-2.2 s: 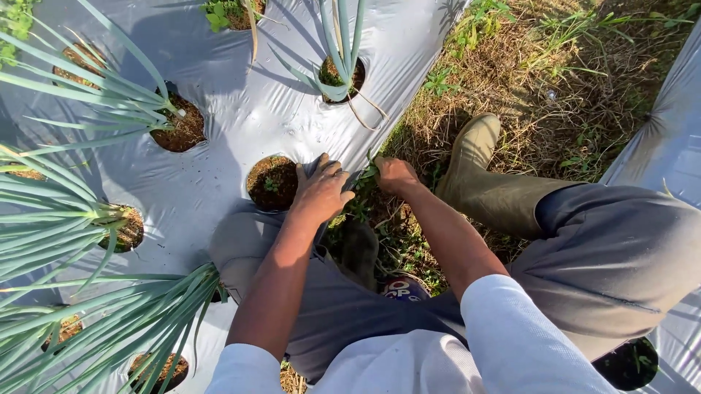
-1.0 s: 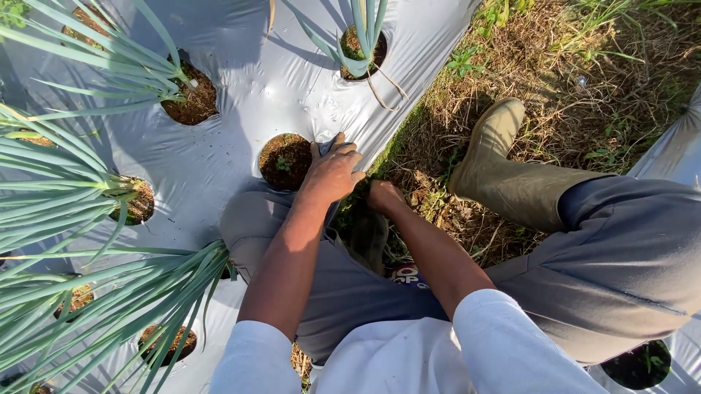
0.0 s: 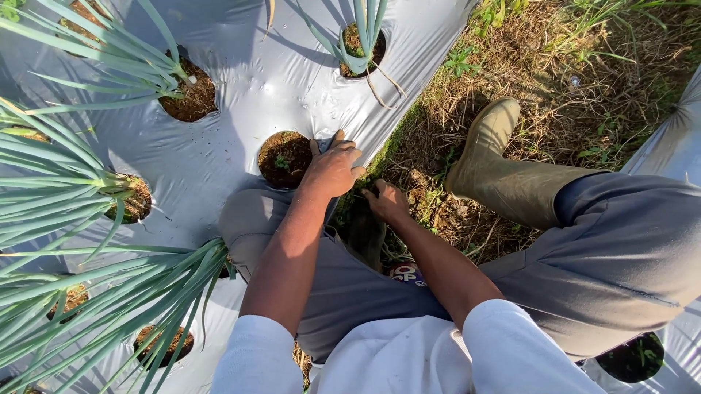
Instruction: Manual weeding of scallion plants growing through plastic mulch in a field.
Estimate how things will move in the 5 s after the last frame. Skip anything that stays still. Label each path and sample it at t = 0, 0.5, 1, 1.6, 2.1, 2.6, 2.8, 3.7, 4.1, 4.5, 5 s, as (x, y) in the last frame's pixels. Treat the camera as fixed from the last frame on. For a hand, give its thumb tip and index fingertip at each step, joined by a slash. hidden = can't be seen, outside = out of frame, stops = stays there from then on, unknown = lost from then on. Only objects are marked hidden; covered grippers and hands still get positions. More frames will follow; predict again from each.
dry tan scallion leaf: (387, 78) (387, 78) (387, 78) outside outside outside outside (423, 134) stops
left hand: (366, 167)/(361, 152) (367, 169)/(363, 153) (363, 117)/(345, 94) (387, 89)/(363, 52) (391, 92)/(380, 63) (383, 84)/(377, 66) (380, 76)/(375, 66) (360, 95)/(357, 70) (359, 92)/(355, 67) (357, 106)/(347, 102) (376, 151)/(370, 151)
right hand: (366, 194)/(376, 191) (366, 191)/(371, 189) (374, 109)/(392, 91) (390, 79)/(391, 86) (403, 35)/(398, 43) (399, 26)/(393, 30) (410, 25)/(405, 30) (385, 72)/(398, 76) (381, 73)/(397, 76) (456, 36)/(454, 30) outside

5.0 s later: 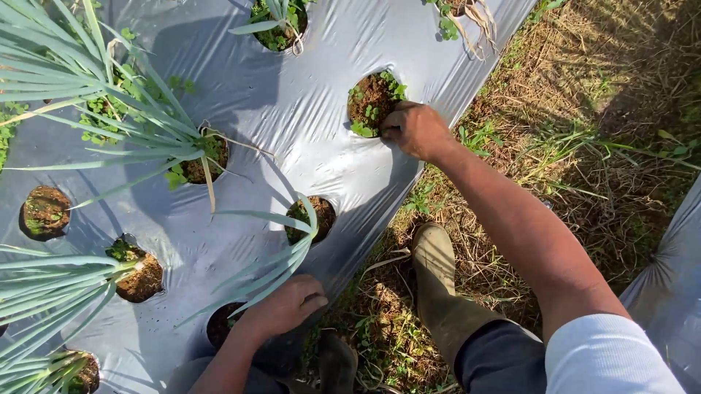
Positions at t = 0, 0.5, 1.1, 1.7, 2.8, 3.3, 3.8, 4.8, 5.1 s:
small broad-leaved weed: (363, 129) (363, 129) (363, 110) hidden hidden hidden hidden hidden hidden
left hand: (321, 302)/(317, 298) (309, 152)/(307, 131) (356, 121)/(349, 119) (350, 167)/(359, 142) (348, 155)/(342, 109) (347, 156)/(341, 109) (345, 155)/(339, 108) stops
right hand: (384, 138)/(388, 133) (391, 125)/(385, 123) (371, 123)/(378, 124) (409, 133)/(412, 117) (387, 74)/(389, 71) (419, 70)/(415, 66) (404, 82)/(408, 53) (384, 93)/(384, 87) (385, 88)/(389, 85)

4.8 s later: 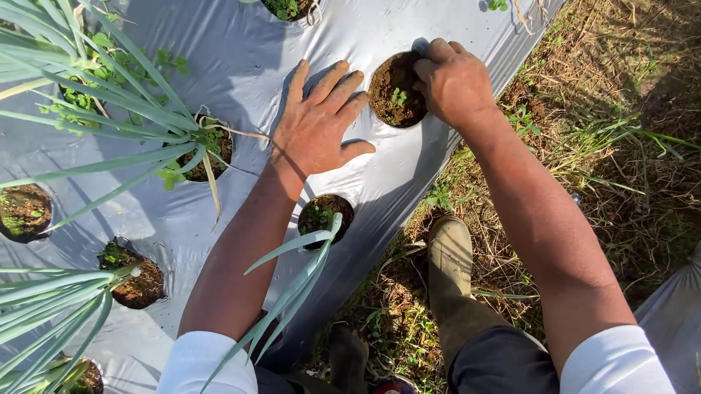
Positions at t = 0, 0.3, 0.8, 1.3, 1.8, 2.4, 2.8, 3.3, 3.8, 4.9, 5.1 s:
leafy green weed: (506, 138) (506, 138) (506, 138) (506, 138) (506, 138) (506, 138) (506, 138) (537, 152) (549, 187) (466, 226) (466, 226)
left hand: (370, 149)/(363, 95) (372, 148)/(364, 94) (372, 148)/(363, 95) (372, 147)/(363, 93) (376, 135)/(371, 83) (233, 233)/(242, 232) (438, 232)/(441, 219) (432, 166)/(440, 141) (430, 173)/(437, 141) stops
right hand: (421, 76)/(421, 69) (424, 70)/(428, 66) (385, 76)/(387, 72) (396, 125)/(396, 115) (436, 194)/(456, 182) (432, 208)/(433, 211) (450, 169)/(450, 164) (476, 164)/(482, 166) (463, 186)/(474, 175) (462, 173)/(467, 160) (465, 168)/(466, 165)

